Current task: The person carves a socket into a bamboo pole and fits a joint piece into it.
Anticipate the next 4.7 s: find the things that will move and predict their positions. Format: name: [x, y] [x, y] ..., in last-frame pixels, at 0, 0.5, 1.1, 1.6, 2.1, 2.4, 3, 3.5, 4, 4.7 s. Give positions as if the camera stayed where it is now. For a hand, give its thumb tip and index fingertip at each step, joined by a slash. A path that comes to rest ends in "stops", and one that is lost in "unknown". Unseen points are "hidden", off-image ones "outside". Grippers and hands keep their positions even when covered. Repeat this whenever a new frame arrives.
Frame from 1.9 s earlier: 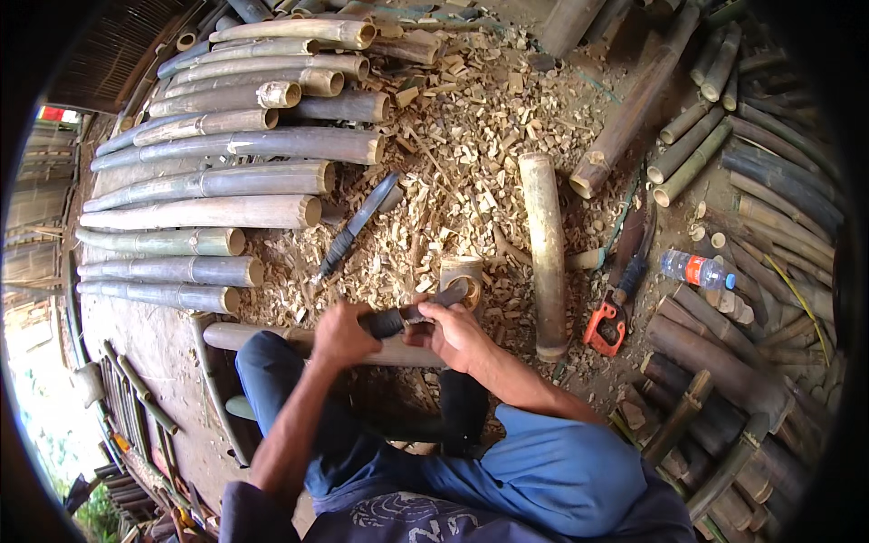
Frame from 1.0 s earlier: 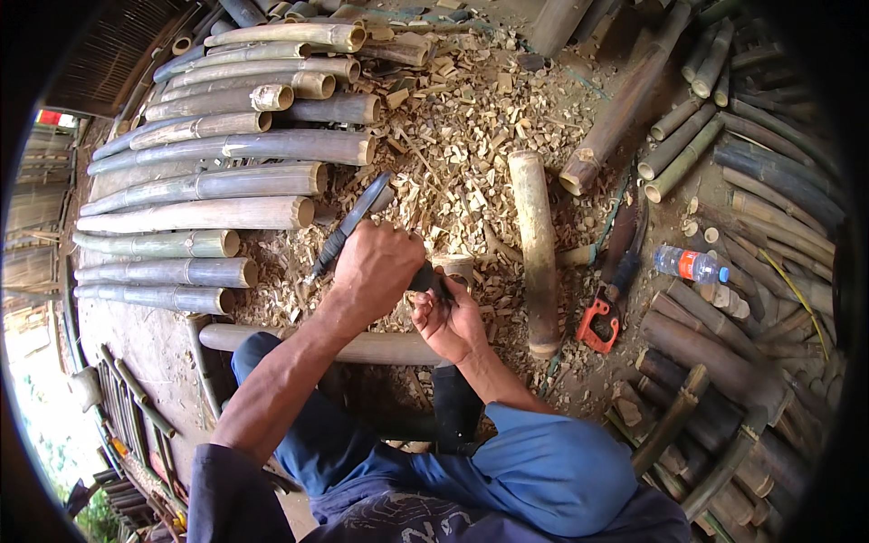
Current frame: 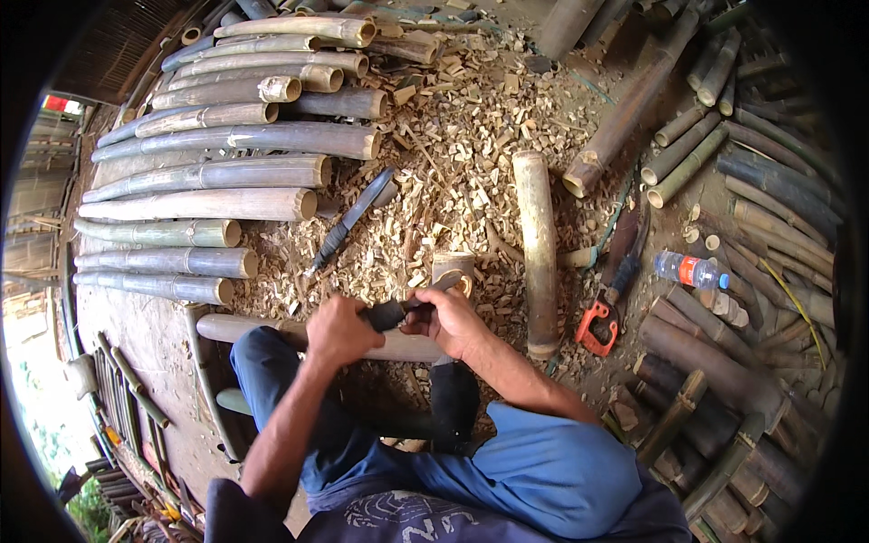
carving knife with black-wrapped wooden handle: [396, 312] [443, 352] [529, 291] [517, 276] [511, 255] [517, 277] [488, 236] [528, 297] [514, 300] [486, 332]
left hand: [379, 339]/[361, 321] [413, 405]/[404, 386] [530, 305]/[564, 259] [508, 303]/[529, 249] [504, 278]/[500, 213] [513, 299]/[524, 244] [487, 257]/[452, 200] [527, 311]/[530, 234] [518, 318]/[521, 256] [486, 346]/[517, 320]
right hand: [419, 291]/[410, 295] [440, 327]/[427, 324] [520, 303]/[522, 282] [498, 272]/[503, 274] [495, 257]/[497, 250] [499, 270]/[504, 270] [477, 250]/[479, 247] [522, 301]/[514, 279] [503, 306]/[500, 293] [473, 323]/[477, 310]

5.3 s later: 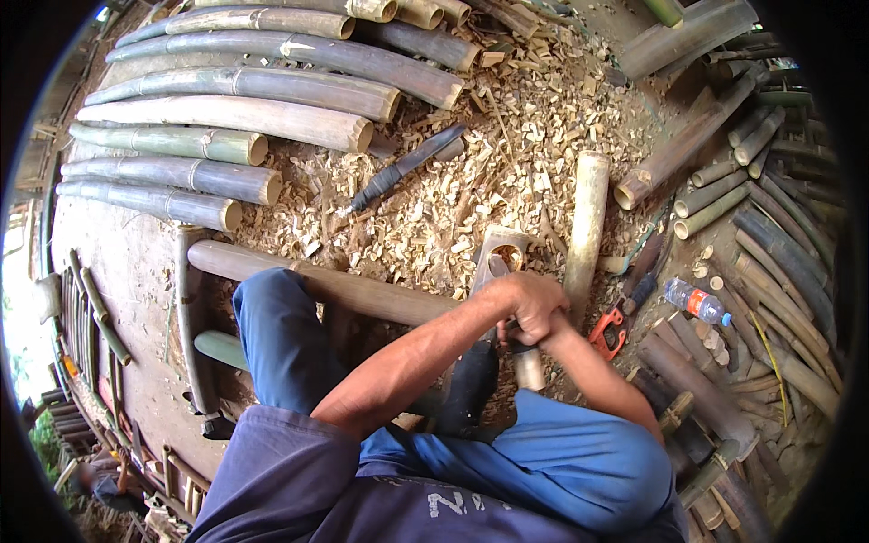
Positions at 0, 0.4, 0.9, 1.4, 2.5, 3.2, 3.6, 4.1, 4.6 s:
carving knife with black-wrapped wooden handle: [517, 319] [522, 323] [542, 324] [486, 349] [497, 331] [499, 334] [463, 319] [488, 341] [457, 259]
left hand: [527, 330]/[560, 308] [526, 338]/[563, 309] [543, 334]/[571, 289] [476, 394]/[457, 323] [500, 363]/[478, 360] [499, 370]/[479, 368] [441, 345]/[429, 327] [493, 372]/[468, 348] [427, 257]/[424, 255]
right hand: [500, 300]/[502, 290] [508, 308]/[510, 301] [517, 299]/[518, 293] [505, 309]/[488, 314] [501, 292]/[497, 312] [498, 291]/[494, 312] [496, 292]/[474, 301] [500, 300]/[493, 317] [489, 257]/[475, 253]

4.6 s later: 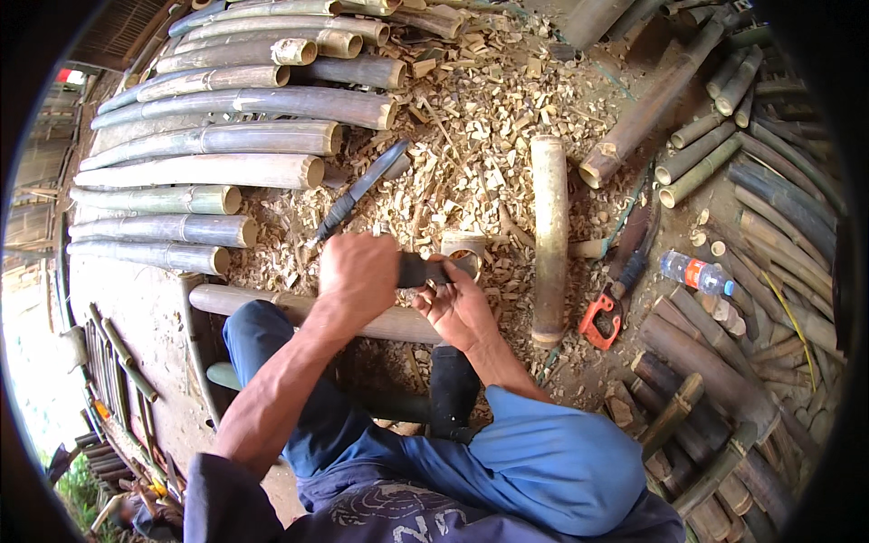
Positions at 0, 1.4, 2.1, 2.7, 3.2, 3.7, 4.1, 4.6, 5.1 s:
carving knife with black-wrapped wooden handle: [415, 270] [422, 260] [518, 315] [499, 215] [537, 282] [498, 212] [545, 279] [511, 314] [502, 325]
left hand: [384, 273]/[381, 271] [399, 274]/[386, 259] [520, 352]/[573, 321] [505, 241]/[469, 181] [549, 297]/[580, 260] [495, 236]/[459, 174] [548, 293]/[553, 211] [516, 326]/[552, 264] [508, 338]/[542, 282]
right hand: [449, 263]/[434, 262] [452, 255]/[437, 254] [501, 289]/[496, 287] [498, 220]/[501, 221] [531, 264]/[538, 264] [488, 221]/[495, 221] [543, 281]/[536, 257] [502, 312]/[504, 296] [488, 320]/[491, 299]

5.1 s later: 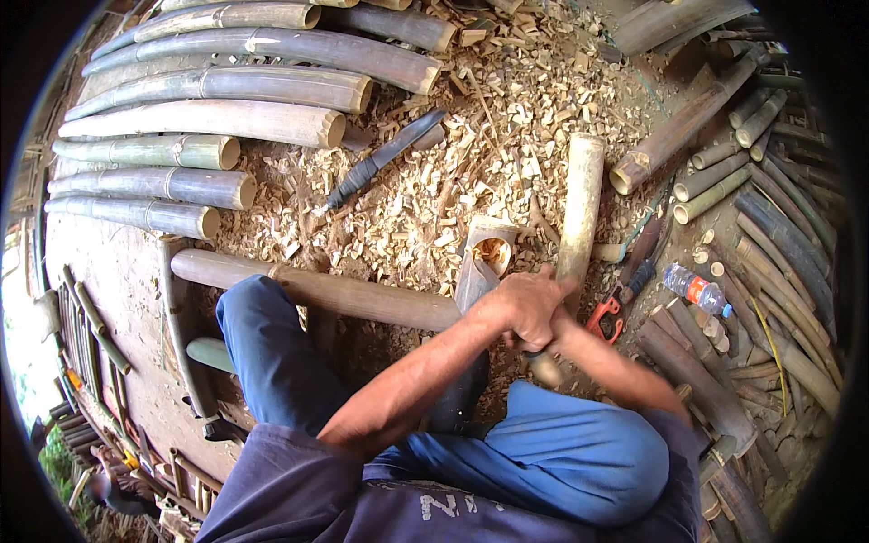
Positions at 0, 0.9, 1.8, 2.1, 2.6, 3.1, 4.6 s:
carving knife with black-wrapped wooden handle: [517, 320] [531, 302] [541, 310] [497, 320] [501, 320] [437, 327] [441, 315]
left hand: [527, 336]/[565, 282] [540, 322]/[568, 265] [551, 330]/[569, 277] [499, 343]/[539, 322] [506, 337]/[544, 299] [411, 348]/[404, 317] [432, 350]/[409, 332]
right hand: [502, 313]/[503, 290] [515, 296]/[517, 274] [524, 303]/[520, 284] [489, 300]/[492, 285] [490, 292]/[491, 279] [469, 302]/[451, 304] [469, 284]/[454, 297]

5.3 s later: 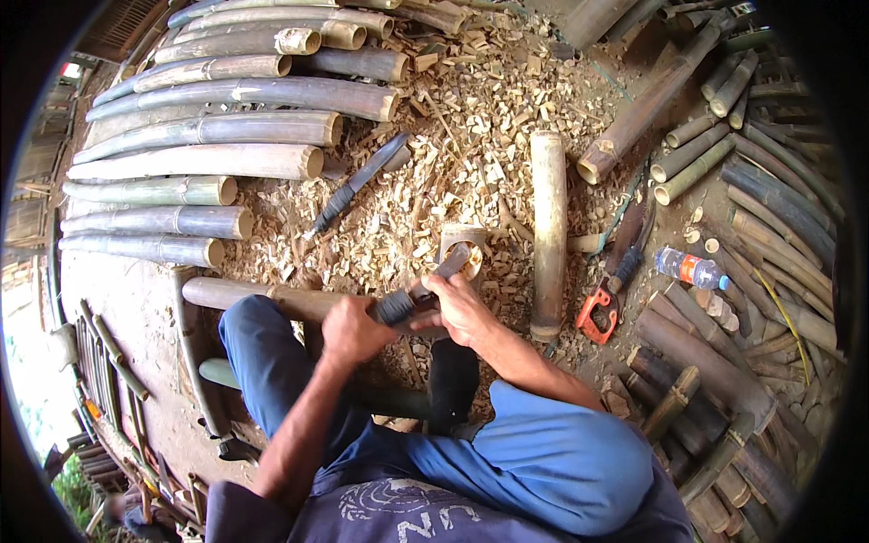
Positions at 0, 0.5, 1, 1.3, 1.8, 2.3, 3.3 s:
carving knife with black-wrapped wooden handle: [405, 301] [424, 259] [440, 256] [410, 283] [450, 258] [521, 311] [524, 252]
left hand: [396, 330]/[380, 316] [398, 266]/[394, 262] [407, 251]/[406, 246] [391, 306]/[376, 293] [434, 262]/[427, 258] [521, 341]/[570, 310] [521, 269]/[561, 213]
right hand: [428, 275]/[418, 284] [447, 253]/[433, 254] [454, 250]/[438, 246] [429, 262]/[415, 268] [465, 245]/[453, 248] [505, 298]/[506, 291] [521, 239]/[526, 236]

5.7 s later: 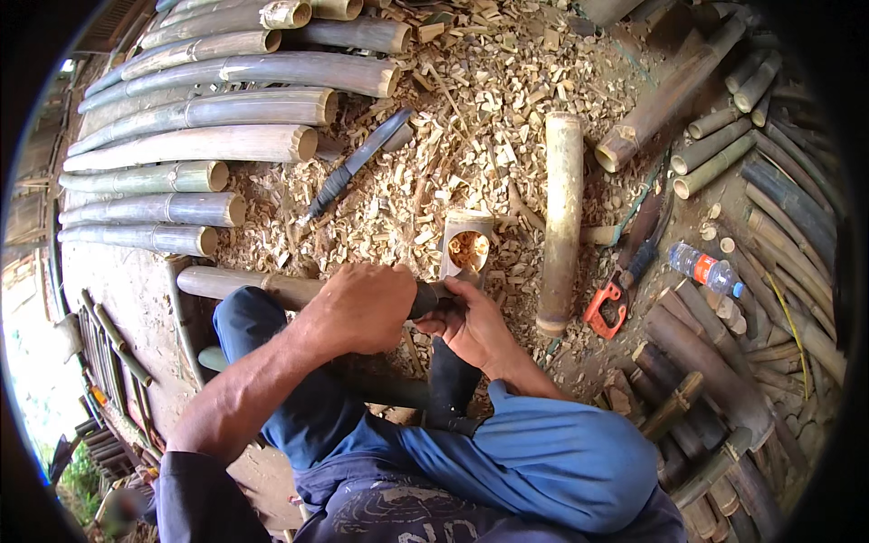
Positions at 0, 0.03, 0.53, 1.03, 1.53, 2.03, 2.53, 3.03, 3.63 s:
carving knife with black-wrapped wooden handle: [424, 299] [425, 301] [487, 325] [410, 284] [453, 316] [538, 284] [536, 293] [541, 231] [537, 292]
left hand: [391, 320]/[385, 294] [391, 323]/[384, 295] [502, 359]/[464, 343] [397, 316]/[373, 299] [432, 359]/[412, 337] [534, 307]/[584, 266] [535, 307]/[576, 272] [543, 250]/[542, 173] [534, 311]/[570, 246]
right hand: [451, 281]/[428, 289] [451, 282]/[429, 290] [481, 278]/[477, 303] [431, 256]/[421, 267] [454, 286]/[440, 288] [521, 275]/[530, 258] [521, 269]/[529, 265] [533, 235]/[533, 215] [524, 285]/[534, 271]

